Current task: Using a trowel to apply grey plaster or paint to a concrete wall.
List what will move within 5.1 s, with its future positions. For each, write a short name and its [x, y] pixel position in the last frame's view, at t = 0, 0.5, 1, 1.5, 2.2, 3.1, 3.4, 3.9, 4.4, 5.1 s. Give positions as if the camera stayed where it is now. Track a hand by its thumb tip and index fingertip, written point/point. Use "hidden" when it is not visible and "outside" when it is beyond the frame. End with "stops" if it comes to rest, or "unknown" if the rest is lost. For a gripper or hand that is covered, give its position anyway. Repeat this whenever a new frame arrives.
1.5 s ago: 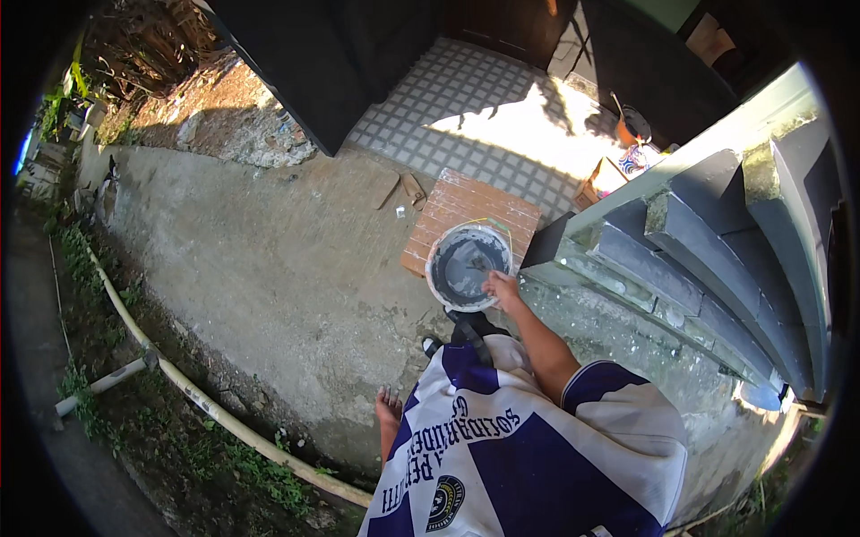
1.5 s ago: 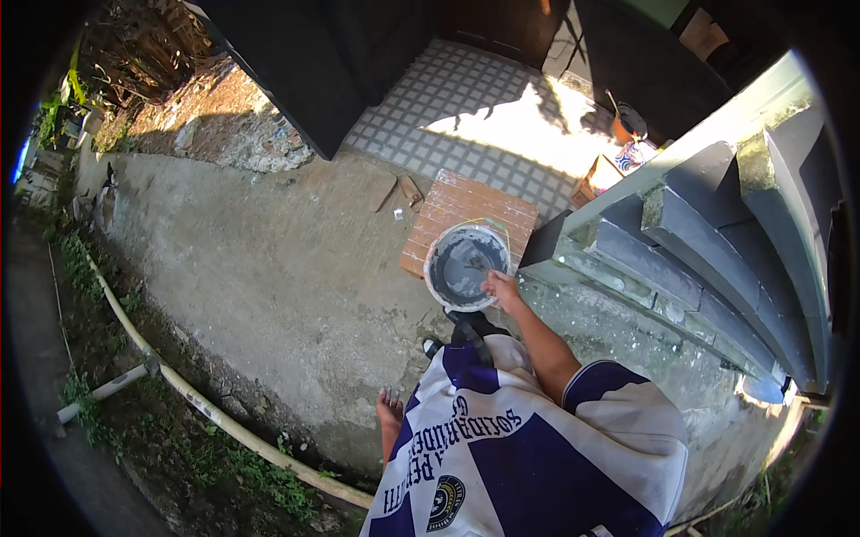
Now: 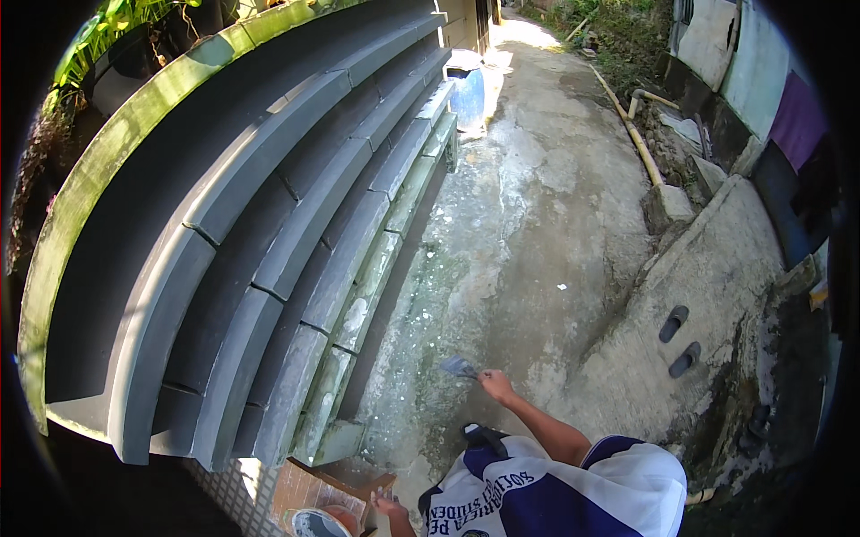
paintbrush coated in grey paint: [462, 368] [534, 320] [531, 252] [549, 178] [495, 118] [427, 118] [429, 121] [436, 96] [432, 96] [440, 94]
left hand: [378, 492]/[374, 490] [408, 412]/[403, 405] [420, 320]/[418, 321] [452, 252]/[449, 253] [456, 222]/[455, 226] [536, 185]/[534, 193] [522, 191]/[522, 199] [509, 197]/[509, 203] [483, 179]/[483, 185] [506, 208]/[505, 213]
right hand: [480, 378]/[482, 381] [543, 336]/[540, 340] [545, 265]/[542, 271] [560, 185]/[559, 191] [508, 120]/[508, 122] [428, 111]/[424, 113] [430, 113]/[425, 114] [439, 93]/[440, 94] stops

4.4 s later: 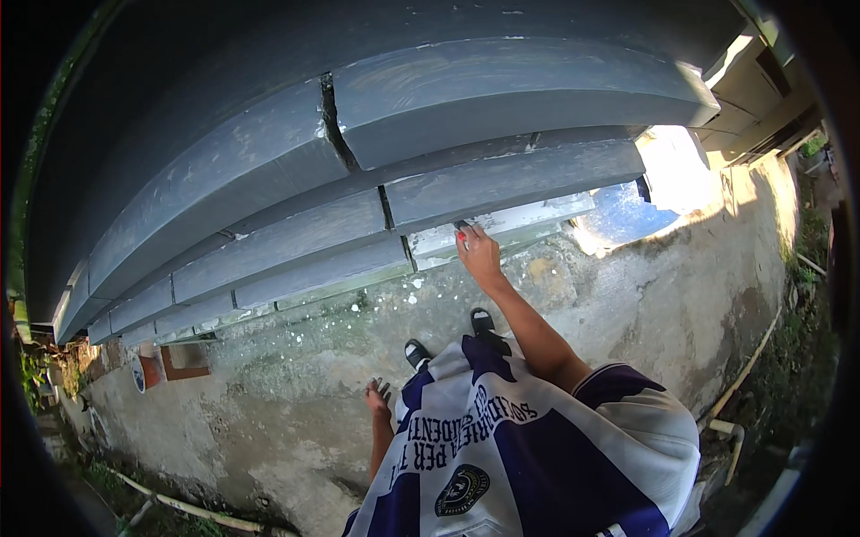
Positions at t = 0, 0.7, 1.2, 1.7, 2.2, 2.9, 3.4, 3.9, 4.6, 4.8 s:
paintbrush coated in grey paint: [461, 227] [531, 210] [481, 224] [451, 237] [553, 207] [512, 210] [419, 237] [600, 196] [601, 206] [596, 199]
left hand: [372, 381]/[375, 378] [373, 409]/[376, 406] [385, 386]/[387, 385] [395, 394]/[399, 390] [390, 382]/[391, 379] [381, 396]/[382, 393] [380, 393]/[383, 389] [378, 397]/[380, 395] [395, 371]/[395, 368] [399, 393]/[400, 382]
right hand: [460, 239]/[465, 234] [515, 219]/[518, 216] [491, 216]/[494, 224] [457, 238]/[464, 242] [548, 212]/[552, 213] [502, 211]/[506, 217] [433, 224]/[437, 222] [582, 194]/[584, 194] [608, 198]/[608, 205] [581, 205]/[586, 206]

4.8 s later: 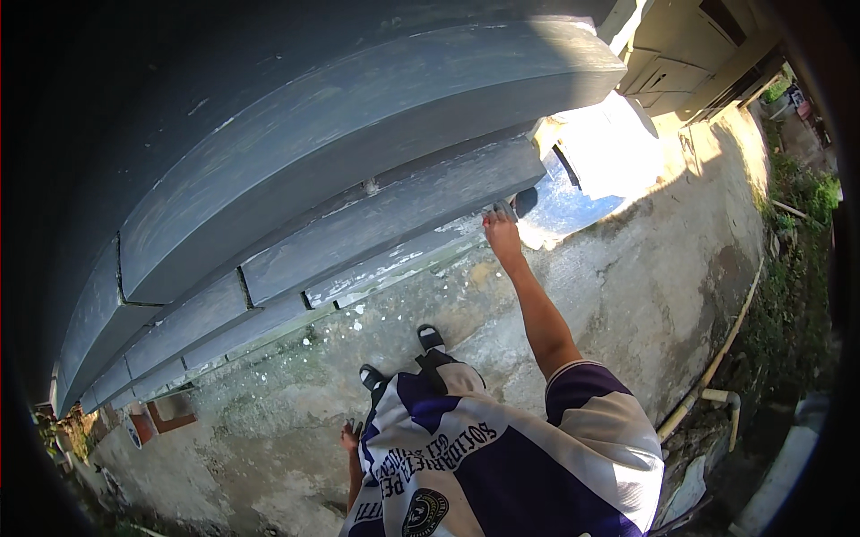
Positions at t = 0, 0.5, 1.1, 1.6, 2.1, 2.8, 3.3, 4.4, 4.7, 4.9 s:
paintbrush coated in grey paint: [501, 209] [502, 206] [478, 217] [490, 213] [410, 253] [320, 303] [360, 275] [401, 259] [414, 256] [416, 257]
left hand: [344, 427]/[345, 417] [345, 418]/[347, 416] [341, 415]/[344, 411] [341, 417]/[345, 411] [350, 417]/[353, 416] [331, 424]/[333, 424] [313, 436]/[315, 435] [308, 426]/[308, 424] [323, 425]/[321, 423] [334, 425]/[333, 422]
right hand: [485, 220]/[491, 220] [491, 215]/[493, 210] [469, 230]/[470, 224] [477, 228]/[479, 221] [417, 266]/[418, 259] [329, 312]/[331, 306] [347, 297]/[351, 287] [399, 271]/[403, 265] [418, 285]/[419, 273] [423, 278]/[424, 267]

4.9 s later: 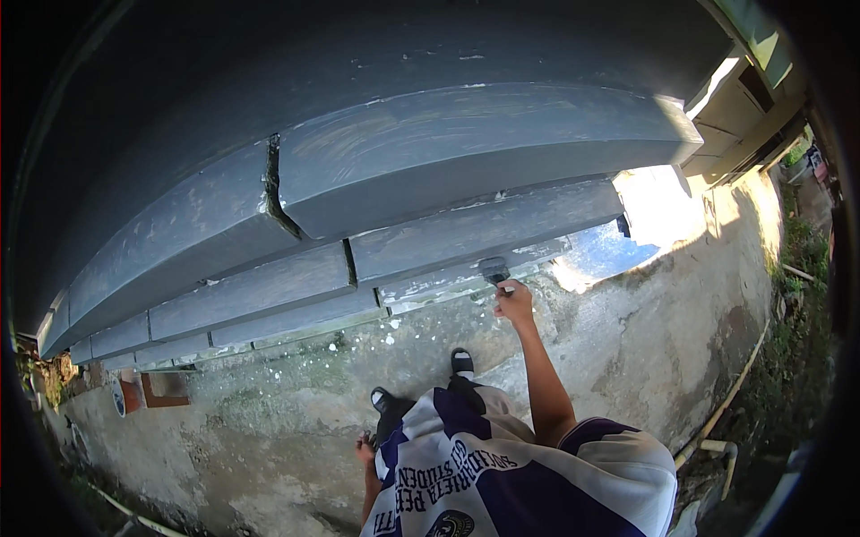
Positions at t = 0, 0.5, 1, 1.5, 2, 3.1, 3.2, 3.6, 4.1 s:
paintbrush coated in grey paint: [496, 273] [488, 269] [484, 267] [474, 269] [409, 292] [473, 267] [478, 261] [394, 292] [442, 287]
left hand: [363, 434]/[362, 430] [378, 431]/[380, 430] [372, 430]/[375, 429] [348, 431]/[351, 429] [327, 432]/[330, 431] [357, 454]/[357, 451] [360, 458]/[358, 454] [352, 470]/[351, 465] [333, 438]/[331, 433]
right hand: [500, 293]/[501, 283] [491, 285]/[489, 272] [486, 280]/[484, 271] [469, 287]/[469, 285] [419, 289]/[424, 288] [468, 272]/[475, 273] [463, 266]/[470, 268] [395, 299]/[401, 300] [451, 288]/[453, 290]

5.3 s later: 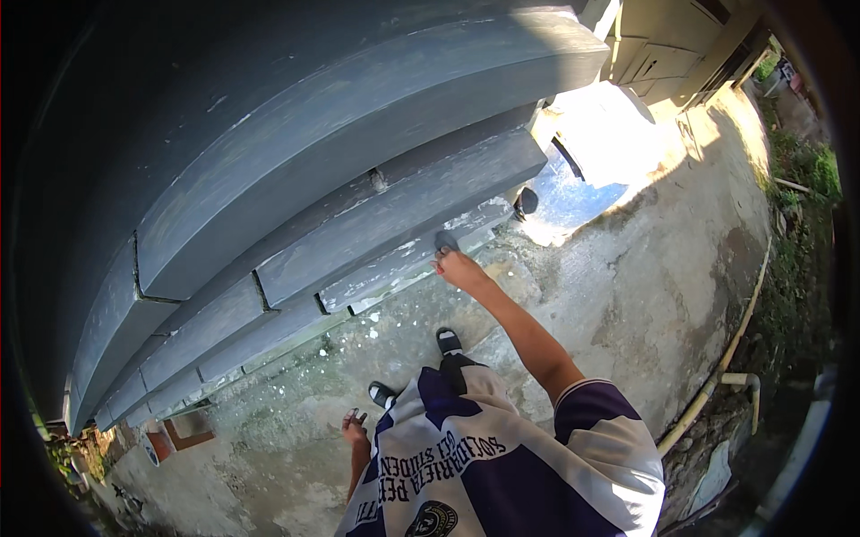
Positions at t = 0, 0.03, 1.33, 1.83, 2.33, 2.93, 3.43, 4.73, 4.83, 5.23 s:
paintbrush coated in grey paint: [445, 243] [436, 248] hidden [437, 243] [384, 262] [391, 268] [326, 293] [396, 263] [447, 240] [389, 263]
left hand: [354, 413]/[352, 406] [355, 414]/[353, 407] [363, 450]/[357, 444] [358, 433]/[355, 428] [370, 452]/[367, 451] [337, 467]/[337, 462] [317, 453]/[317, 449] [350, 441]/[348, 437] [351, 443]/[346, 439] [363, 455]/[360, 450]
right hand: [455, 255]/[460, 251] [441, 261]/[445, 256] [469, 217]/[468, 209] [448, 230]/[451, 233] [379, 272]/[383, 269] [397, 259]/[403, 262] [327, 304]/[330, 301] [404, 272]/[403, 262] [447, 253]/[448, 243] [393, 284]/[394, 273]

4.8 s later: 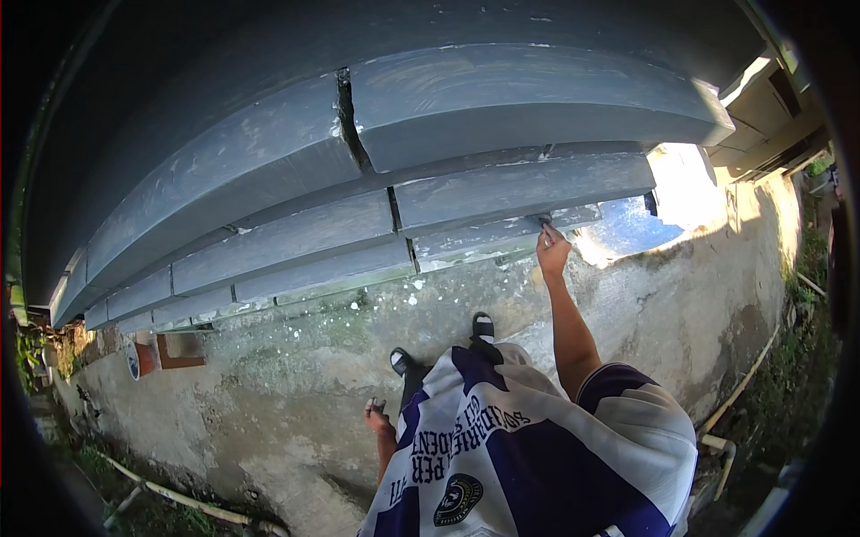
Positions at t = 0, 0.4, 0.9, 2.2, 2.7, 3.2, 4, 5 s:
paintbrush coated in grey paint: [544, 223] [488, 229] [556, 234] [571, 302] [594, 211] [558, 226] [556, 313] [543, 342]
left hand: [375, 404]/[371, 399] [379, 419]/[377, 414] [347, 390]/[346, 386] [405, 377]/[404, 371] [387, 374]/[389, 369] [382, 368]/[382, 363] [378, 382]/[377, 377] [376, 370]/[376, 365]
right hand: [542, 234]/[544, 226] [486, 249]/[490, 239] [554, 255]/[553, 262] [583, 305]/[581, 311] [596, 219]/[598, 228] [564, 238]/[567, 248] [552, 311]/[557, 315] [546, 345]/[546, 353]

